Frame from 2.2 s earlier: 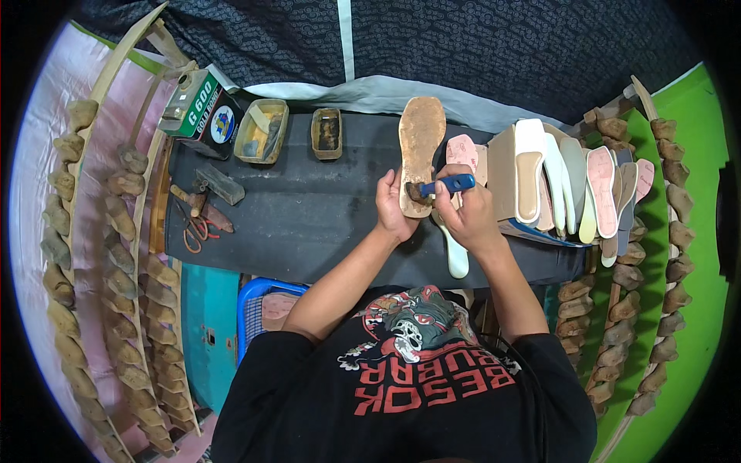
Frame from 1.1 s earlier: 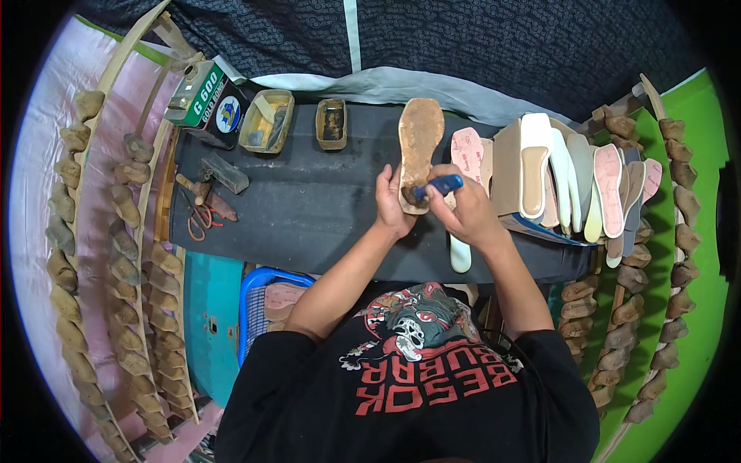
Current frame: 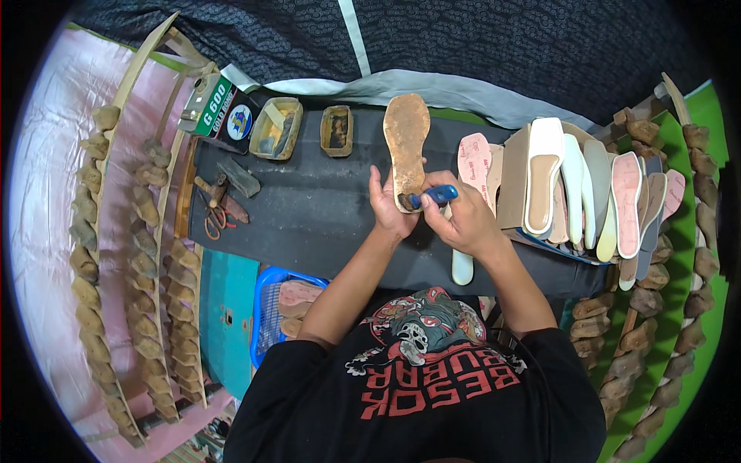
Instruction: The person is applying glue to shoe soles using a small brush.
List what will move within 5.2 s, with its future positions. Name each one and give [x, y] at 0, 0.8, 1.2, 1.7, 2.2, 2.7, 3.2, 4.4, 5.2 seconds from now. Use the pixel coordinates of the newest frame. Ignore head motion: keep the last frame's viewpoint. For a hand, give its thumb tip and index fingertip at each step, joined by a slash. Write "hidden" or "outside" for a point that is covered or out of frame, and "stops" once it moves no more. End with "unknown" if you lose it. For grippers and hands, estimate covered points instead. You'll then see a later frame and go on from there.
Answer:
blue-handled glue brush: [430, 198] [425, 202] [444, 207] [419, 198] [374, 179] [344, 146] [339, 150] [335, 145] [335, 145]
brown glue-coated sole: [406, 148] [393, 145] [409, 140] [376, 140] [286, 164] [269, 201] [250, 194] [331, 228] [281, 310]
left hand: [370, 168]/[414, 155] [385, 151]/[424, 148] [402, 156]/[438, 156] [383, 157]/[417, 155] [301, 183]/[325, 166] [290, 215]/[312, 204] [285, 204]/[307, 192] [332, 250]/[342, 227] [306, 314]/[307, 301]
right hand: [425, 202]/[430, 190] [436, 205]/[442, 193] [448, 207]/[458, 196] [428, 203]/[434, 190] [388, 179]/[390, 167] [351, 148]/[353, 137] [355, 158]/[357, 138] [367, 248]/[364, 241] [320, 304]/[323, 306]

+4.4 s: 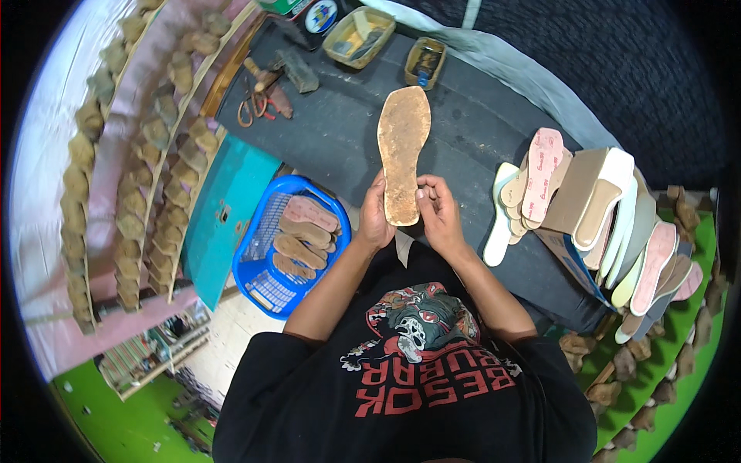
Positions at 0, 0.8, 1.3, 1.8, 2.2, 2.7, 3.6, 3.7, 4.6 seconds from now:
brown glue-coated sole: [402, 154] [292, 226] [293, 265] [277, 272] [280, 277] [288, 265] [260, 276] [260, 276] hidden
left hand: [382, 180]/[399, 160] [314, 240]/[319, 226] [316, 279]/[313, 271] [300, 283]/[296, 279] [306, 287]/[304, 282] [310, 270]/[315, 267] [303, 217]/[315, 206] [304, 203]/[320, 189] [458, 206]/[465, 197]
right hand: [419, 192]/[417, 183] [333, 233]/[335, 237] [321, 267]/[321, 269] [303, 273]/[306, 277] [302, 284]/[311, 286] [312, 278]/[316, 278] [308, 215]/[301, 208] [321, 206]/[316, 193] [472, 229]/[490, 204]

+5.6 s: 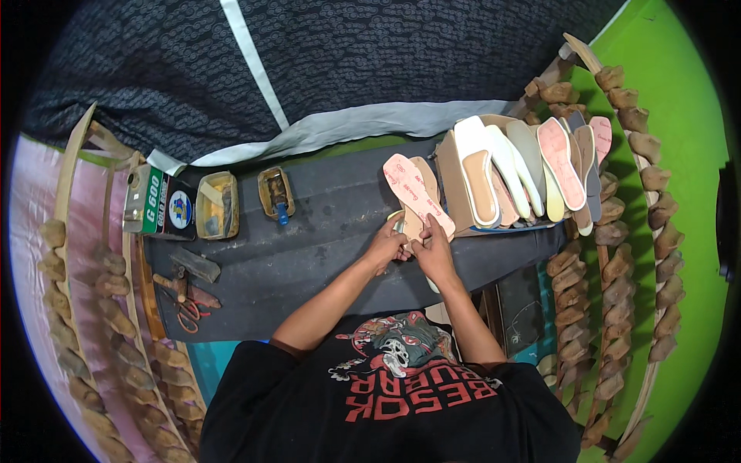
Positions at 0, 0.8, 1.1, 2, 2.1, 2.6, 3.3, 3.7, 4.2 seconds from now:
blue-handled glue brush: [280, 208] [280, 208] [280, 208] [280, 208] [280, 208] [283, 211] [284, 196] [286, 195] [293, 197]
tan printed sole: [413, 211] [397, 225] [401, 222] [325, 261] [318, 264] [299, 265] stops
left hand: [407, 240]/[405, 215] [390, 226]/[394, 216] [390, 223]/[390, 209] [320, 270]/[340, 269] [314, 273]/[333, 272] [297, 278]/[315, 274] [297, 280]/[317, 276] [296, 277]/[316, 275] [298, 275]/[316, 270]
right hand: [417, 241]/[430, 215] [411, 254]/[413, 215] [417, 259]/[410, 208] [341, 246]/[341, 223] [331, 241]/[331, 215] [308, 231]/[307, 215] [300, 197]/[299, 190] [304, 193]/[305, 188] [307, 194]/[309, 191]

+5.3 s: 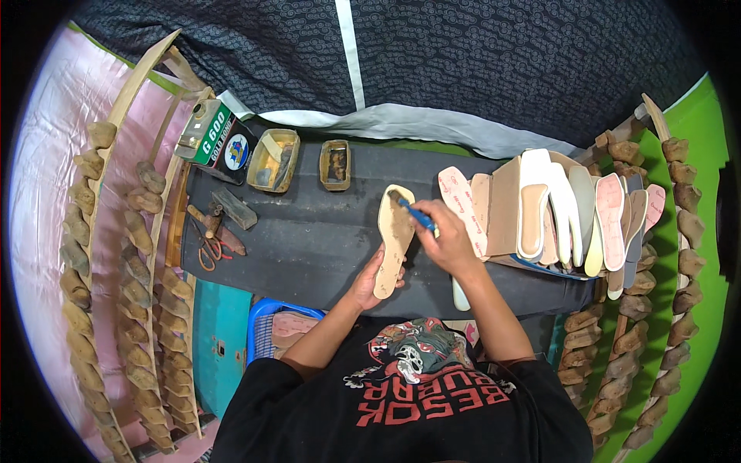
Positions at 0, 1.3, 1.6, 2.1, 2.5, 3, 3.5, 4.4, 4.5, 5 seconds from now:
blue-handled glue brush: [417, 215] [439, 230] [442, 234] [468, 214] [454, 215] [440, 203] [432, 196] [332, 171] [328, 168] [336, 166]
tan printed sole: [394, 241] [407, 245] [412, 251] [409, 251] [403, 250] [393, 245] [390, 239] [342, 245] [337, 244] [337, 239]
left hand: [381, 252]/[397, 240] [390, 260]/[402, 240] [396, 264]/[409, 245] [392, 265]/[405, 246] [385, 263]/[398, 247] [376, 258]/[390, 241] [374, 251]/[389, 235] [332, 260]/[347, 246] [327, 258]/[343, 246] [322, 254]/[341, 240]
right hand: [417, 223]/[418, 208] [433, 227]/[439, 214] [440, 228]/[445, 216] [456, 210]/[460, 200] [447, 215]/[454, 203] [436, 203]/[441, 195] [430, 197]/[435, 189] [356, 175]/[358, 166] [351, 172]/[352, 165] [364, 168]/[365, 163]

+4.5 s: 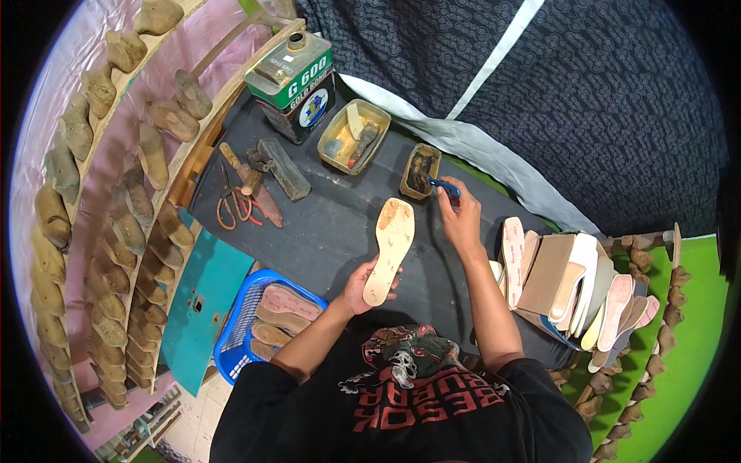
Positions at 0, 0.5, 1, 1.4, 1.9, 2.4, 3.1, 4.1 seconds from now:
blue-handled glue brush: [440, 184] [461, 194] [474, 232] [481, 256] [482, 259] [501, 243] [479, 277] [498, 262]
tan printed sole: [390, 250] [392, 245] [417, 256] [430, 264] [436, 264] [441, 267] [443, 267] [446, 260]
left hand: [376, 261]/[394, 254] [375, 257]/[392, 246] [401, 266]/[415, 254] [417, 275]/[428, 262] [421, 275]/[432, 260] [426, 278]/[437, 260] [428, 277]/[438, 259] [431, 272]/[439, 253]
right hand: [442, 190]/[444, 182] [464, 196]/[464, 190] [475, 237]/[478, 229] [482, 260]/[484, 253] [482, 265]/[486, 255] [496, 250]/[502, 243] [476, 285]/[482, 276] [494, 268]/[505, 259]

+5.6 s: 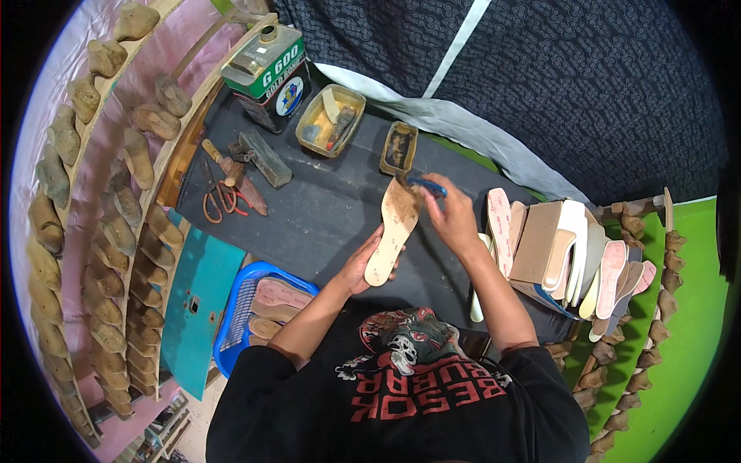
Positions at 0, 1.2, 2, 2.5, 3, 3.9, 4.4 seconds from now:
blue-handled glue brush: [421, 183] [421, 198] [453, 218] [445, 231] [472, 233] [500, 262] [485, 287]
tan printed sole: [395, 229] [377, 217] [403, 232] [401, 237] [419, 231] [451, 249] [453, 259]
left hand: [377, 238]/[390, 222] [360, 226]/[378, 215] [381, 240]/[402, 242] [379, 244]/[400, 250] [398, 235]/[418, 243] [434, 259]/[449, 251] [437, 272]/[451, 260]
right hand: [424, 193]/[428, 179] [423, 204]/[427, 197] [449, 228]/[455, 218] [447, 235]/[452, 226] [466, 239]/[472, 230] [497, 268]/[501, 260] [484, 291]/[488, 282]

